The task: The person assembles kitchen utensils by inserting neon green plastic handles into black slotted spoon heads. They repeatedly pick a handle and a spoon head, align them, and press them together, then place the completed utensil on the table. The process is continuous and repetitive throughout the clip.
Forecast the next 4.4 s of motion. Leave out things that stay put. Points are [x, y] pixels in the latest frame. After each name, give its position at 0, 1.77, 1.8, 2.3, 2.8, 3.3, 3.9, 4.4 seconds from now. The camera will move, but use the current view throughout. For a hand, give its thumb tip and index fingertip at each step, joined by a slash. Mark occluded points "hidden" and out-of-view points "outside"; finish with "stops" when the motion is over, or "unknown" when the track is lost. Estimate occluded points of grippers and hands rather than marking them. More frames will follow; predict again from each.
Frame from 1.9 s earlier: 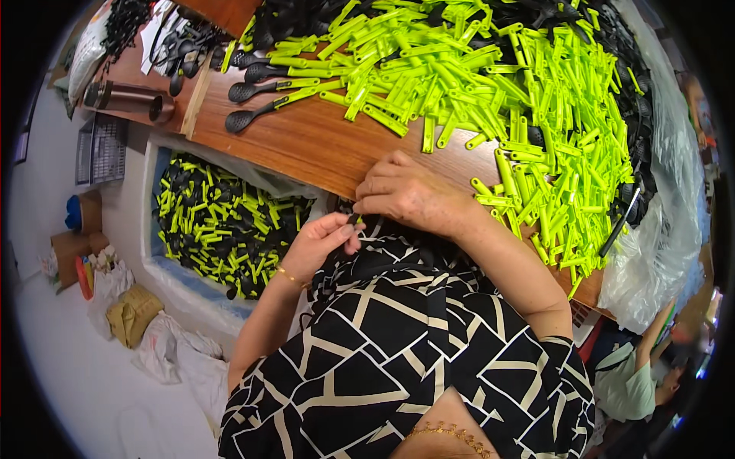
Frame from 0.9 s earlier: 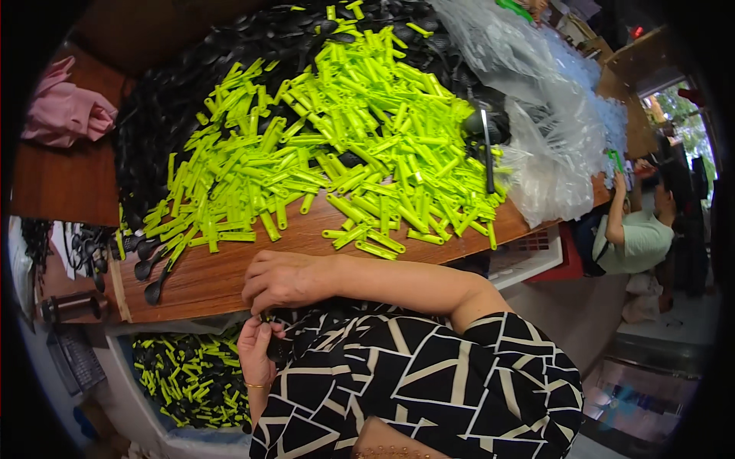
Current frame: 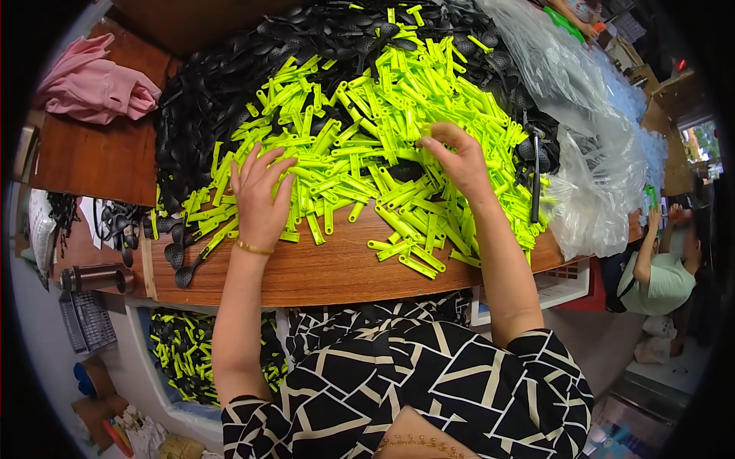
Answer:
black slotted spoon head: hidden [375, 49] [376, 49] [385, 156] [351, 216] [311, 316] [315, 313] [240, 292]
neon green handle: hidden [431, 166] [432, 167] [420, 153] [365, 214] [316, 312] [308, 305] [251, 261]
left hand: [287, 177]/[289, 160] [358, 72]/[378, 60] [356, 72]/[378, 60] [381, 167]/[389, 153] [353, 221]/[350, 211] [313, 319]/[322, 309] [320, 305]/[319, 300] [247, 289]/[243, 281]
right hand: [423, 139]/[426, 138] [427, 172]/[432, 165] [427, 172]/[432, 165] [430, 165]/[423, 150] [385, 212]/[372, 202] [328, 302]/[314, 300] [322, 303]/[312, 302] [347, 210]/[333, 207]

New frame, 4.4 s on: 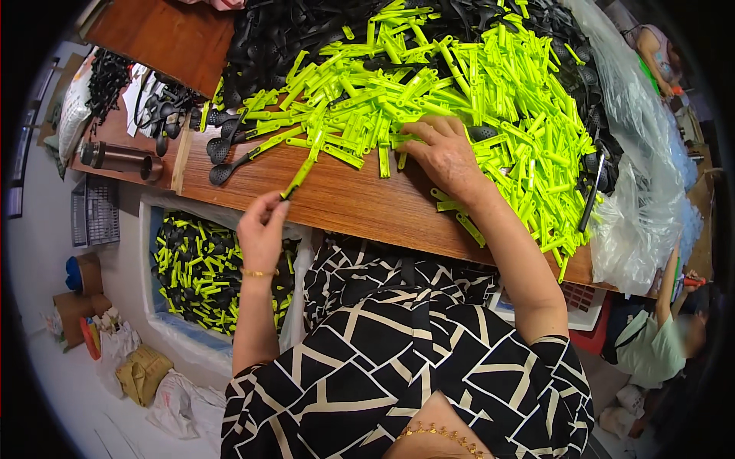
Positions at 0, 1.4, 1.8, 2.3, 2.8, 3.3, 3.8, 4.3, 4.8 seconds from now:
black slotted spoon head: [276, 207] [239, 174] stops
neon green handle: [300, 177] [284, 142] [284, 142] [284, 142] [284, 142] [284, 142] [284, 142] hidden hidden
black slotted spoon head: hidden [359, 141] [370, 194] [365, 252] [369, 252] [355, 253] [361, 251] [265, 180] [241, 188]
neon green handle: [403, 156] [428, 171] [438, 204] [387, 253] [378, 253] [364, 231] [367, 229] [279, 148] [280, 145]
left hand: [283, 205]/[281, 196] [395, 149]/[406, 152] [408, 197]/[418, 188] [364, 267]/[376, 248] [368, 264]/[377, 253] [357, 252]/[363, 246] [365, 246]/[367, 243] [270, 175]/[260, 155] [397, 64]/[399, 57]
right hand: [416, 154]/[403, 147] [433, 177]/[420, 160] [448, 208]/[430, 191] [396, 258]/[394, 249] [384, 254]/[382, 244] [376, 244]/[367, 240] [364, 242]/[354, 214] [394, 165]/[381, 160] [460, 134]/[457, 115]

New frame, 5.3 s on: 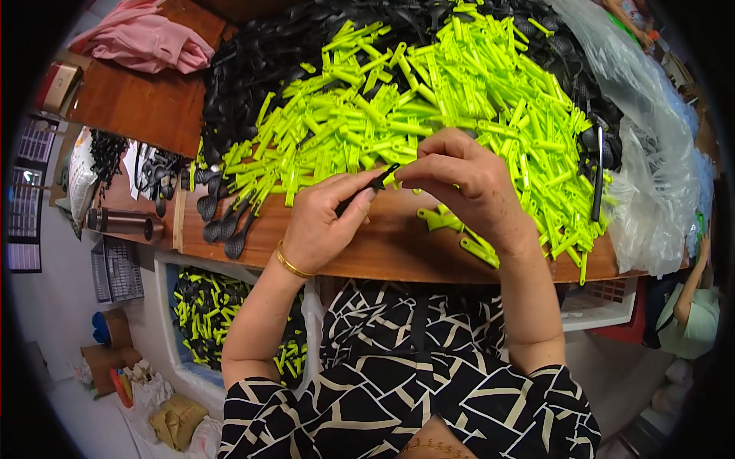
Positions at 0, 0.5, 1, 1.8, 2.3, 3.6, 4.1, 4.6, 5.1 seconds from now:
black slotted spoon head: [358, 196] [368, 239] [348, 290] [338, 311] [268, 244] [232, 206] stops
neon green handle: [400, 180] [380, 239] [345, 272] [331, 260] [281, 218] [283, 207] stops
black slotted spoon head: hidden hidden hidden hidden hidden [368, 231] [362, 268] [361, 269] [353, 289]
neon green handle: hidden hidden hidden hidden hidden [381, 178] [382, 258] [383, 256] [357, 284]
left hand: [369, 192]/[381, 173] [357, 248]/[360, 232] [348, 289]/[353, 283] [338, 284]/[344, 278] [280, 238]/[273, 227] [358, 242]/[384, 224] [367, 266]/[362, 258] [372, 267]/[372, 253] [354, 299]/[362, 288]
right hand: [417, 182]/[405, 169] [384, 237]/[374, 223] [361, 285]/[355, 277] [345, 277]/[325, 238] [388, 185]/[388, 175] [413, 186]/[405, 175] [398, 257]/[384, 251] [402, 254]/[391, 247] [373, 280]/[361, 274]

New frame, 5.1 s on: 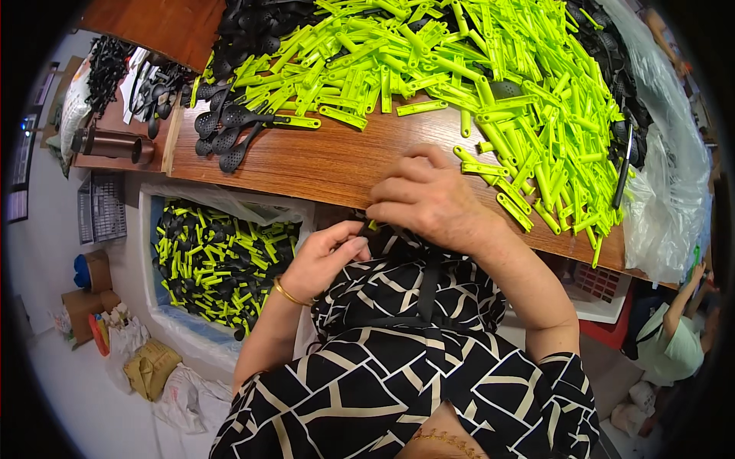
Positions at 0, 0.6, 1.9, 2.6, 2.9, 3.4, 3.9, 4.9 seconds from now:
black slotted spoon head: [362, 231] [364, 248] [248, 146] stops
neon green handle: [373, 221] [371, 191] [311, 126] stops
black slotted spoon head: hidden hidden hidden [561, 105] [553, 141] [488, 162] [449, 192] [388, 230]
neon green handle: hidden hidden [538, 102] [485, 123] [472, 151] [487, 159] [446, 191] [397, 189]
left hand: [363, 241]/[371, 231] [365, 229]/[370, 226] [476, 68]/[479, 63] [465, 101]/[452, 95] [467, 166]/[469, 115] [431, 172]/[449, 146] [406, 213]/[422, 193] [381, 223]/[386, 219]
right hand: [393, 219]/[380, 210] [381, 219]/[374, 213] [530, 119]/[534, 108] [473, 139]/[474, 126] [458, 160]/[451, 148] [488, 165]/[481, 155] [450, 195]/[445, 180] [378, 221]/[376, 205]

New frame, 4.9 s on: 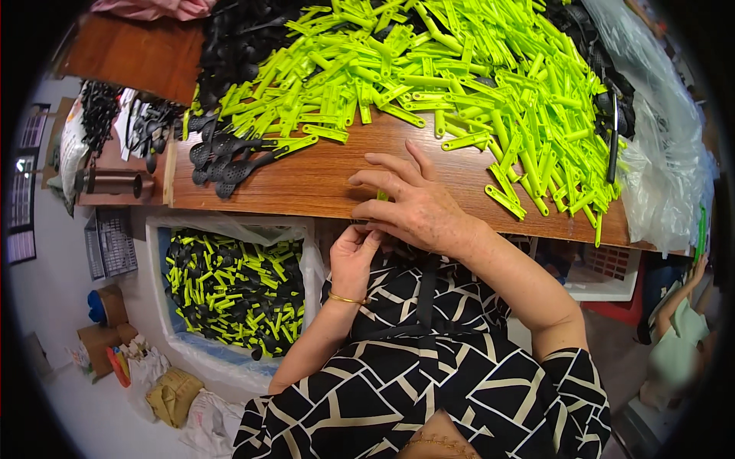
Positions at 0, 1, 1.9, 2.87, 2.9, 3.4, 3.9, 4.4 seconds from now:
black slotted spoon head: [374, 236] [256, 158] stops
neon green handle: [382, 196] hidden hidden [300, 115] stops
black slotted spoon head: hidden hidden [408, 46] [426, 149] [426, 149] [376, 236] [369, 246] [326, 230]
neon green handle: hidden [433, 128] [472, 116] [441, 149] [441, 149] [389, 226] [378, 199] [343, 199]
left hand: [377, 230]/[382, 226] [327, 70]/[326, 55] [401, 61]/[405, 49] [408, 157]/[416, 135] [408, 158]/[416, 135] [365, 237]/[376, 243] [374, 239]/[379, 235] [328, 226]/[333, 222]
right hand: [371, 229]/[367, 213] [439, 128]/[431, 122] [468, 124]/[471, 97] [456, 155]/[450, 142] [455, 154]/[450, 142] [406, 224]/[392, 216] [376, 234]/[373, 216] [422, 178]/[418, 153]

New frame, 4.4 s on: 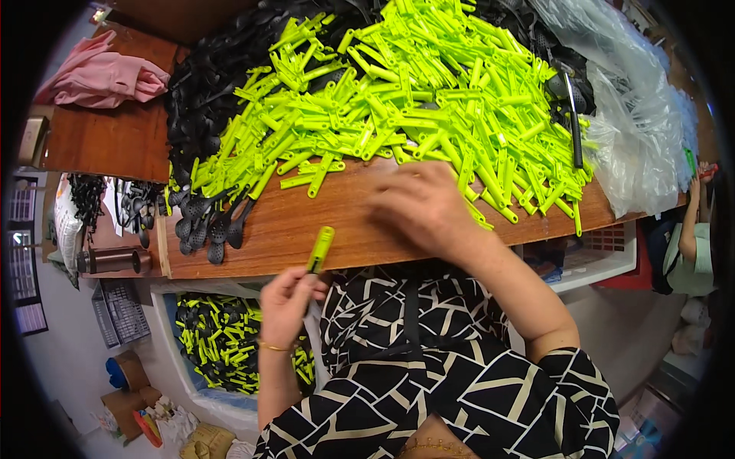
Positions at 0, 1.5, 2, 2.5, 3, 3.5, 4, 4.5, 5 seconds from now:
black slotted spoon head: [308, 282] hidden hidden [241, 249] stops
neon green handle: [320, 249] hidden hidden hidden [274, 192] stops
black slotted spoon head: hidden [328, 65] [285, 106] [243, 201] [331, 232] [337, 243] [346, 241] [355, 279] [355, 301]
neon green handle: hidden hidden [383, 185] [390, 217] stops
neon green handle: hidden hidden hidden [319, 181] [376, 139] [380, 181] [362, 228] [363, 267] [341, 264]
left hand: [311, 277]/[316, 271] [318, 85]/[314, 78] [302, 117]/[308, 102] [267, 210]/[274, 189] [298, 238]/[356, 210] [335, 218]/[341, 202] [330, 246]/[354, 266] [349, 274]/[371, 304] [351, 275]/[362, 268]
right hand: [384, 218]/[373, 197] [405, 164]/[406, 155] [398, 188]/[397, 179] [343, 179]/[329, 168] [355, 157]/[356, 141] [375, 194]/[381, 182] [372, 231]/[377, 214] [374, 269]/[357, 256] [356, 263]/[345, 260]

